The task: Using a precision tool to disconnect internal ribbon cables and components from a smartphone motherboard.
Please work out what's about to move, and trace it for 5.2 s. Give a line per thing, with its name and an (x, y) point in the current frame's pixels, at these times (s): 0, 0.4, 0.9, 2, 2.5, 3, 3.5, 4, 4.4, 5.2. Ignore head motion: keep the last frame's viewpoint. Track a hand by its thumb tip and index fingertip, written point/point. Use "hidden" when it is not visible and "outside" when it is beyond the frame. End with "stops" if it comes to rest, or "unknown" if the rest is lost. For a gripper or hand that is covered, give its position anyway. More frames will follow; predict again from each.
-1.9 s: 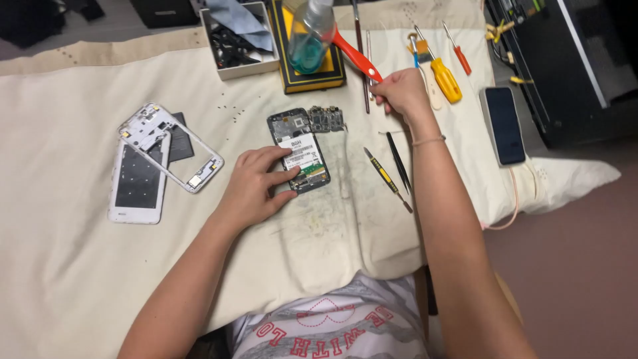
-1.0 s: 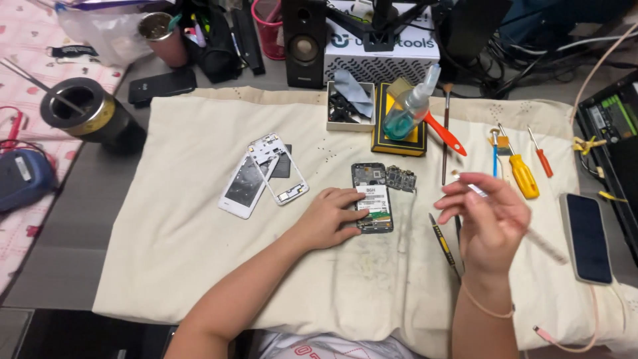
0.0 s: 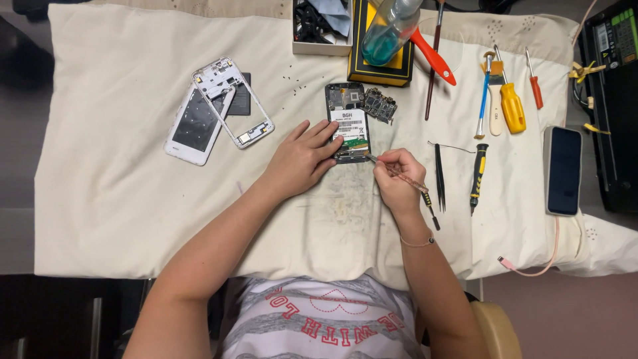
small brush with pink metallic handle: (399, 175) (397, 178) (396, 177) (378, 181) (373, 179) (375, 180) (381, 176) (382, 175) stops
left hand: (334, 161)/(344, 138) (335, 162)/(345, 138) (336, 162)/(344, 137) (335, 163)/(342, 138) (335, 164)/(343, 138) (335, 163)/(342, 137) (331, 161)/(336, 154) (334, 158)/(335, 156) (326, 146)/(321, 146) (294, 124)/(296, 124)
right hand: (379, 162)/(381, 159) (378, 161)/(379, 160) (378, 161)/(379, 160) (361, 164)/(361, 164) (357, 163)/(356, 163) (354, 167)/(354, 166) (359, 161)/(360, 160) (360, 161)/(360, 159) (360, 161)/(361, 160) (361, 155)/(359, 154)

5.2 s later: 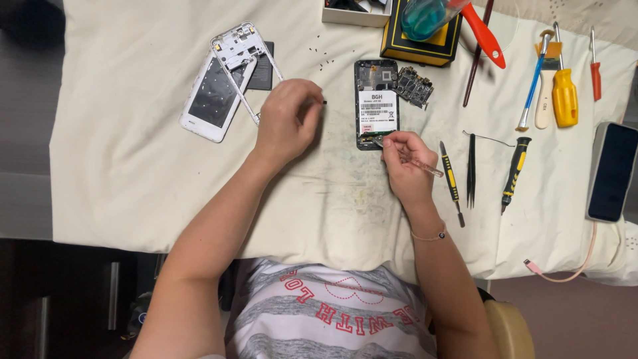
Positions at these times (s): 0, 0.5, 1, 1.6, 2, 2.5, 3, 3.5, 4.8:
small brush with pink metallic handle: (410, 159) (406, 158) (398, 168) (397, 169) (394, 169) (395, 168) (399, 169) (404, 169) (414, 169)
left hand: (319, 102)/(322, 102) (346, 139)/(362, 128) (346, 138)/(361, 125) (347, 140)/(360, 126) (351, 142)/(360, 129) (363, 131)/(364, 122) (362, 131)/(362, 130) stops
right hand: (389, 141)/(386, 139) (381, 148)/(379, 141) (380, 154)/(373, 150) (380, 154)/(370, 151) (376, 154)/(371, 154) (376, 154)/(369, 151) (380, 154)/(374, 153) (385, 153)/(379, 155) (399, 154)/(391, 155)

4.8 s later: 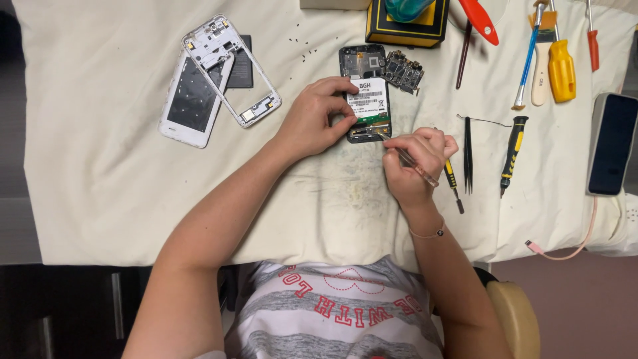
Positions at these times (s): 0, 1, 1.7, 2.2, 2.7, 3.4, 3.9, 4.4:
small brush with pink metallic handle: (410, 161) (417, 160) (428, 156) (417, 164) (410, 164) (399, 167) (394, 164) (386, 167)
right hand: (393, 146)/(384, 147) (398, 144)/(392, 148) (409, 143)/(404, 145) (398, 150)/(392, 153) (394, 149)/(387, 153) (384, 153)/(376, 154) (377, 152)/(371, 150) (369, 155)/(362, 153)

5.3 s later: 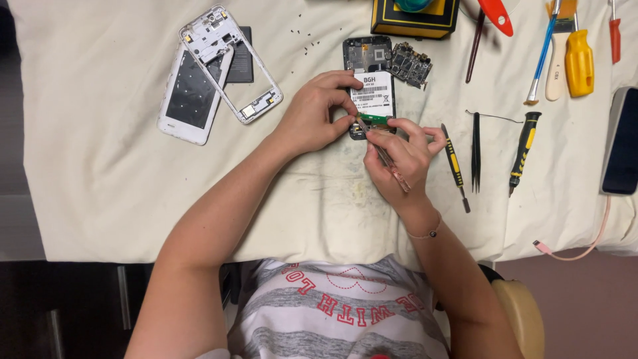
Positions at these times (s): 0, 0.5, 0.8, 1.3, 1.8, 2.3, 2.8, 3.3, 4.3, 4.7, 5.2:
small brush with pink metallic handle: (384, 157) (383, 154) (385, 154) (383, 157) (387, 156) (397, 156) (391, 152) (401, 156) (407, 152) (404, 159) (402, 157)
right hand: (370, 140)/(366, 136) (371, 137)/(367, 135) (373, 138)/(369, 135) (369, 143)/(367, 141) (375, 142)/(371, 139) (384, 138)/(380, 135) (378, 135)/(375, 133) (388, 137)/(386, 136) (396, 135)/(393, 134) (392, 138)/(388, 139) (388, 139)/(384, 137)

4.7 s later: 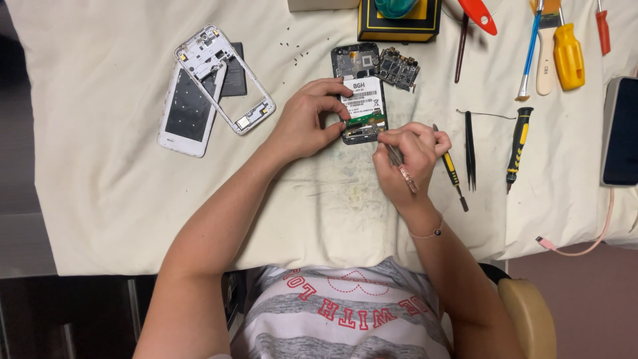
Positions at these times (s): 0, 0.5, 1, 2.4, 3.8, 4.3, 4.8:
small brush with pink metallic handle: (397, 160) (394, 157) (430, 159) (492, 146) stops
black tweezers: (470, 150) (470, 150) (470, 150) (437, 103) (428, 127) (427, 129) (399, 133)
right hand: (384, 140)/(380, 141) (379, 141)/(376, 139) (409, 140)/(407, 133) (407, 115)/(410, 105) (392, 120)/(404, 119) (394, 118)/(402, 119) (366, 124)/(376, 123)

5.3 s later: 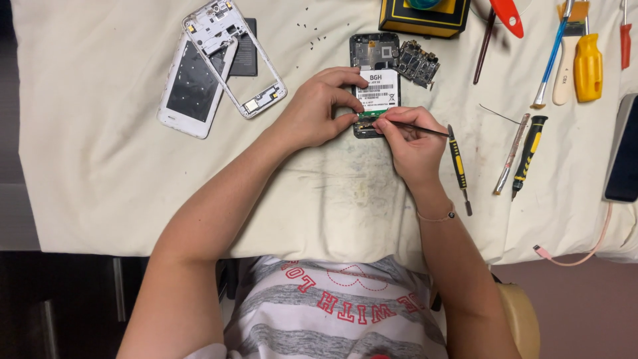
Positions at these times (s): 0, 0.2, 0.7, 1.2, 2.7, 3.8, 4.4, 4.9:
black tweezers: (414, 128) (412, 130) (407, 134) (404, 135) (428, 132) (422, 148) (408, 150) (464, 145)
small green circuit board: (374, 114) (374, 114) (373, 115) (373, 114) (377, 114) (381, 130) stops
right hand: (379, 118)/(388, 119) (378, 118)/(387, 119) (375, 120)/(385, 122) (373, 121)/(381, 121) (396, 118)/(403, 121) (395, 132)/(396, 123) (401, 135)/(391, 128) (489, 141)/(441, 112)

